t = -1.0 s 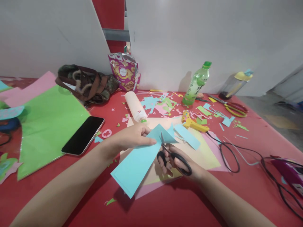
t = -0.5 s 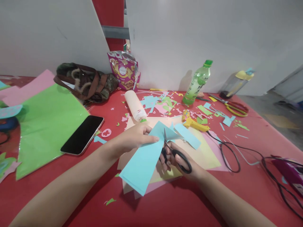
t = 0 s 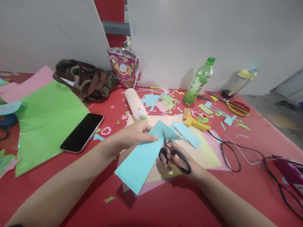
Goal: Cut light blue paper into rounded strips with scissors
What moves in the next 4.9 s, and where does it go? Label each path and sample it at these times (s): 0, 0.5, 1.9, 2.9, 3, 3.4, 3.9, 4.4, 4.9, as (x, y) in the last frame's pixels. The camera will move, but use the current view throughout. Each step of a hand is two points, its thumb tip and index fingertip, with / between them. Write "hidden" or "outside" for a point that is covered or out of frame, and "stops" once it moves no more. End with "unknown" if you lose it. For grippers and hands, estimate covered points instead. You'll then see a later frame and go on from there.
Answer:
black-handled scissors: (169, 151) (167, 151) (166, 154) (166, 156) (166, 155) (166, 156) (166, 153) (176, 140) (175, 141)
light blue paper strip: (141, 159) (138, 159) (130, 159) (127, 158) (127, 160) (129, 164) (130, 164) (154, 152) (161, 143)
left hand: (160, 139)/(159, 143) (158, 141)/(156, 144) (152, 144)/(150, 146) (151, 145)/(149, 146) (152, 146)/(149, 147) (153, 151)/(150, 153) (155, 151)/(149, 152) (163, 132)/(158, 138) (161, 128)/(158, 130)
right hand: (176, 156)/(171, 156) (174, 159)/(171, 157) (172, 164)/(169, 157) (171, 168)/(169, 157) (172, 168)/(169, 157) (172, 165)/(167, 156) (169, 163)/(170, 154) (171, 150)/(178, 142) (167, 150)/(177, 140)

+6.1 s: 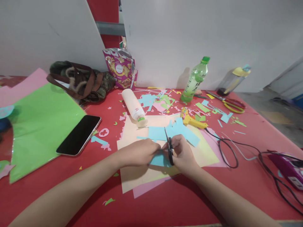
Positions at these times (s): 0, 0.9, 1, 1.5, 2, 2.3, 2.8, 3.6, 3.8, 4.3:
black-handled scissors: (169, 146) (173, 140) (172, 141) (169, 140) (165, 148) (165, 148) (165, 148) (182, 137) (187, 133) (188, 133)
light blue paper strip: (160, 158) (152, 155) (154, 155) (152, 137) (145, 124) (144, 127) (141, 126) (161, 141) (161, 136) (161, 135)
left hand: (159, 154)/(156, 161) (157, 145)/(149, 153) (159, 145)/(153, 153) (153, 131)/(149, 138) (146, 122)/(145, 117) (148, 125)/(146, 127) (150, 121)/(149, 123) (159, 142)/(157, 133) (150, 133)/(147, 128) (142, 130)/(144, 127)
right hand: (165, 154)/(172, 146) (164, 149)/(176, 141) (163, 149)/(175, 141) (167, 143)/(172, 143) (173, 152)/(167, 152) (171, 152)/(167, 152) (171, 153)/(168, 152) (172, 140)/(184, 139) (176, 136)/(188, 136) (177, 136)/(190, 137)

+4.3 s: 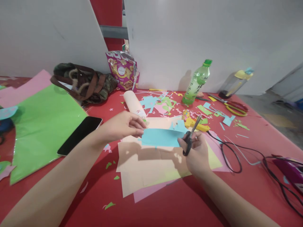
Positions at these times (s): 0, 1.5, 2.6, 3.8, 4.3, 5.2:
black-handled scissors: (190, 136) (169, 147) (167, 152) (168, 150) (167, 151) (165, 154)
light blue paper strip: (163, 137) (147, 125) (151, 129) (155, 131) (153, 130) (149, 132)
left hand: (143, 133)/(145, 129) (147, 124)/(145, 125) (153, 129)/(150, 128) (156, 131)/(151, 127) (153, 130)/(149, 126) (153, 130)/(149, 127)
right hand: (179, 139)/(192, 140) (172, 152)/(172, 152) (170, 155)/(171, 154) (171, 154)/(170, 156) (170, 156)/(170, 155) (168, 159)/(169, 158)

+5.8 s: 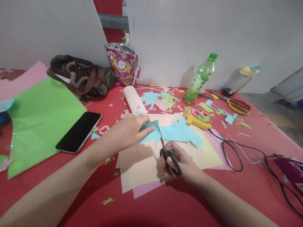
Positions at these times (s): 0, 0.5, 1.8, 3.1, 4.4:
black-handled scissors: (166, 151) (167, 152) (167, 152) (167, 151) (170, 146)
light blue paper strip: (149, 129) (149, 136) (148, 136) (148, 138) (149, 141)
left hand: (153, 127)/(148, 127) (156, 132)/(151, 131) (156, 131)/(150, 134) (157, 135)/(145, 140) (159, 138)/(151, 139)
right hand: (168, 157)/(169, 154) (171, 158)/(170, 155) (169, 157)/(171, 155) (168, 157)/(172, 155) (171, 150)/(174, 149)

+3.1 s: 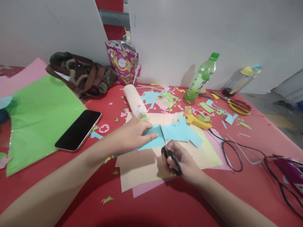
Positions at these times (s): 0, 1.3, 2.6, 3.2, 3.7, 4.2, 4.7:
black-handled scissors: (167, 151) (170, 145) (180, 141) (185, 140) (183, 140) (169, 151) (168, 153)
light blue paper strip: (148, 137) (149, 140) (151, 144) (157, 135) (157, 131) (142, 115) (147, 121)
left hand: (157, 134)/(146, 139) (159, 137)/(152, 139) (147, 119)/(143, 123) (168, 136)/(158, 150) (167, 138)/(154, 147) (152, 126)/(135, 134) (155, 132)/(144, 136)
right hand: (169, 157)/(172, 155) (171, 150)/(174, 149) (169, 145)/(181, 141) (175, 141)/(188, 141) (174, 142)/(184, 140) (174, 157)/(170, 150) (174, 159)/(167, 152)

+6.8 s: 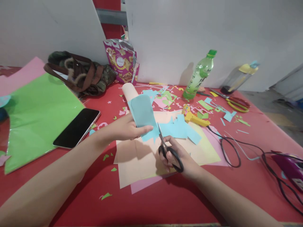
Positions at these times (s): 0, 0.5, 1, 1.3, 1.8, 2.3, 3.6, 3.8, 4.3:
black-handled scissors: (166, 148) (165, 148) (165, 148) (167, 146) (173, 141) (177, 139) (171, 145) (173, 144) (186, 134)
light blue paper strip: (144, 117) (143, 116) (143, 115) (142, 114) (149, 125) (157, 134) (159, 149) (157, 148) (159, 144)
left hand: (152, 129)/(137, 134) (151, 128)/(137, 134) (152, 128)/(136, 135) (151, 127)/(134, 136) (157, 137)/(141, 143) (167, 140)/(168, 144) (154, 142)/(147, 147) (150, 143)/(144, 149) (161, 137)/(150, 144)
right hand: (168, 152)/(166, 146) (166, 153)/(165, 147) (165, 155)/(165, 146) (163, 150)/(166, 145) (169, 144)/(171, 138) (167, 143)/(176, 136) (167, 148)/(170, 141) (167, 146)/(172, 138) (174, 134)/(184, 129)

